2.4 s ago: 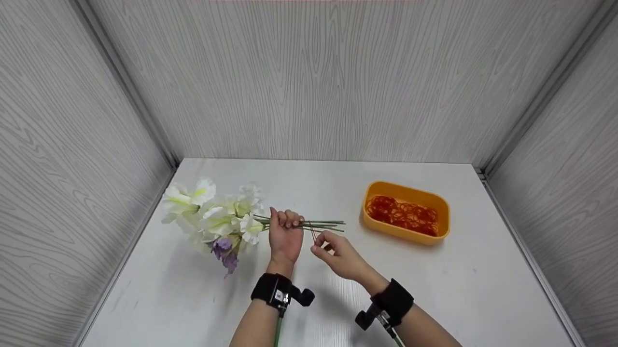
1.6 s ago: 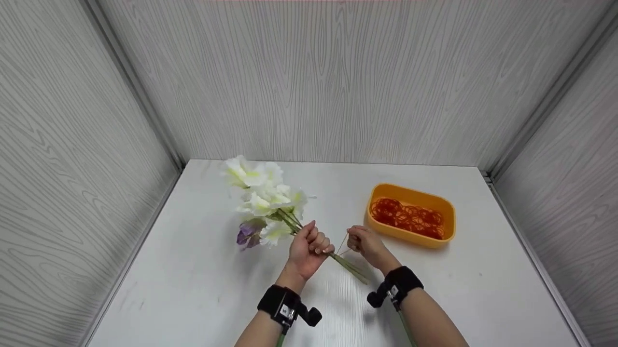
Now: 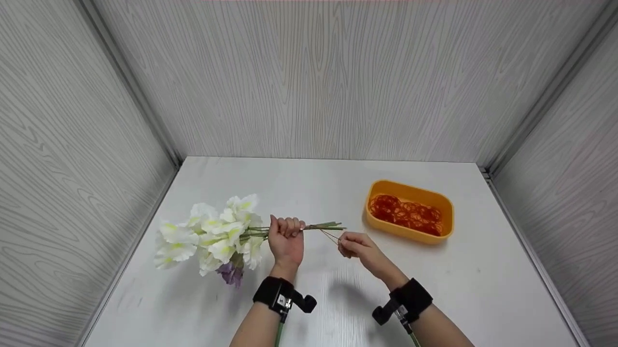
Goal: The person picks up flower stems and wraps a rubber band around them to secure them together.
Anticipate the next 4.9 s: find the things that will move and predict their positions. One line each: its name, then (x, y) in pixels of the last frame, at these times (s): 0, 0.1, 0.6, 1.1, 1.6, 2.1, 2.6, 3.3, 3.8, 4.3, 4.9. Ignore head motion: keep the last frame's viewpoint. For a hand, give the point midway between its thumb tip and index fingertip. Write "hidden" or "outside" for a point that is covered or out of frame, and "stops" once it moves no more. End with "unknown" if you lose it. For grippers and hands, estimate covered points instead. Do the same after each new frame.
bunch of white and purple flowers: (235, 234) (235, 232) (238, 233) (238, 234) (234, 230) (239, 225) (258, 223) (257, 216) (239, 230) (247, 232) (257, 216)
left hand: (274, 219) (275, 217) (278, 219) (278, 222) (277, 220) (283, 221) (301, 228) (297, 222) (277, 214) (284, 219) (293, 222)
right hand: (336, 241) (335, 242) (334, 241) (343, 227) (348, 223) (345, 228) (332, 229) (331, 214) (327, 232) (331, 239) (351, 226)

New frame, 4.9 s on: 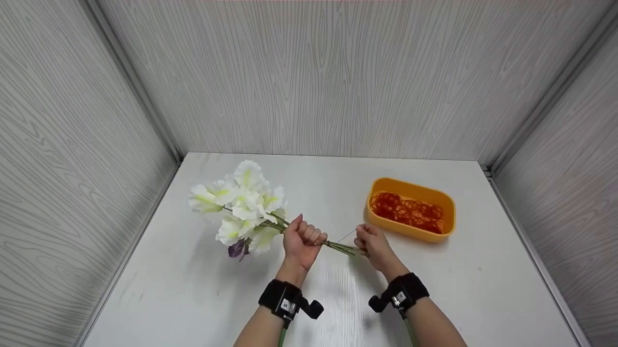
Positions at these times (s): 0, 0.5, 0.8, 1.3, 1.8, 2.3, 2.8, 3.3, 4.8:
bunch of white and purple flowers: (261, 215) (255, 212) (257, 210) (285, 204) (260, 212) (233, 226) (239, 230) (248, 217) (237, 220)
red rubber band: (343, 238) (343, 238) (343, 241) (339, 249) (331, 240) (319, 226) (321, 228) (331, 242) (337, 233)
left hand: (297, 221) (293, 220) (297, 223) (313, 230) (301, 223) (276, 212) (278, 212) (286, 217) (287, 220)
right hand: (353, 224) (353, 226) (351, 229) (341, 226) (328, 223) (319, 237) (329, 237) (332, 235) (344, 222)

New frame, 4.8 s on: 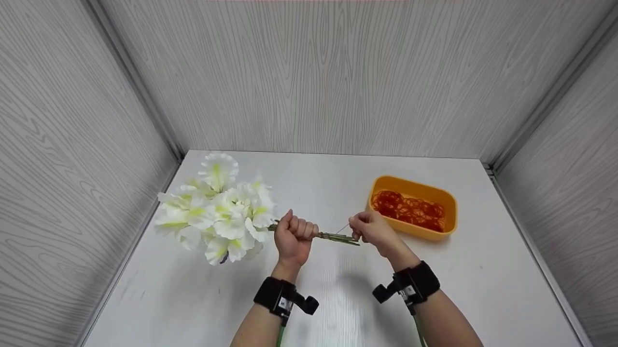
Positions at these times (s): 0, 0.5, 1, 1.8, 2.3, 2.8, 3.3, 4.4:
bunch of white and purple flowers: (238, 218) (241, 217) (261, 208) (247, 220) (237, 231) (241, 229) (239, 220) (235, 210)
red rubber band: (339, 231) (340, 231) (337, 236) (330, 231) (324, 225) (327, 230) (328, 232) (331, 235)
left hand: (289, 217) (290, 217) (305, 220) (293, 217) (280, 213) stops
right hand: (345, 220) (347, 219) (334, 221) (334, 222) (322, 235) (333, 238) (341, 231) (348, 223)

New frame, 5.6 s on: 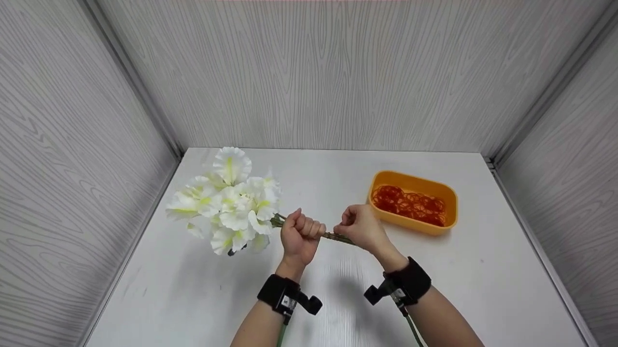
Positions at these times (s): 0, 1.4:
bunch of white and purple flowers: (247, 210) (249, 225)
red rubber band: (330, 234) (312, 232)
left hand: (295, 216) (280, 218)
right hand: (336, 223) (354, 224)

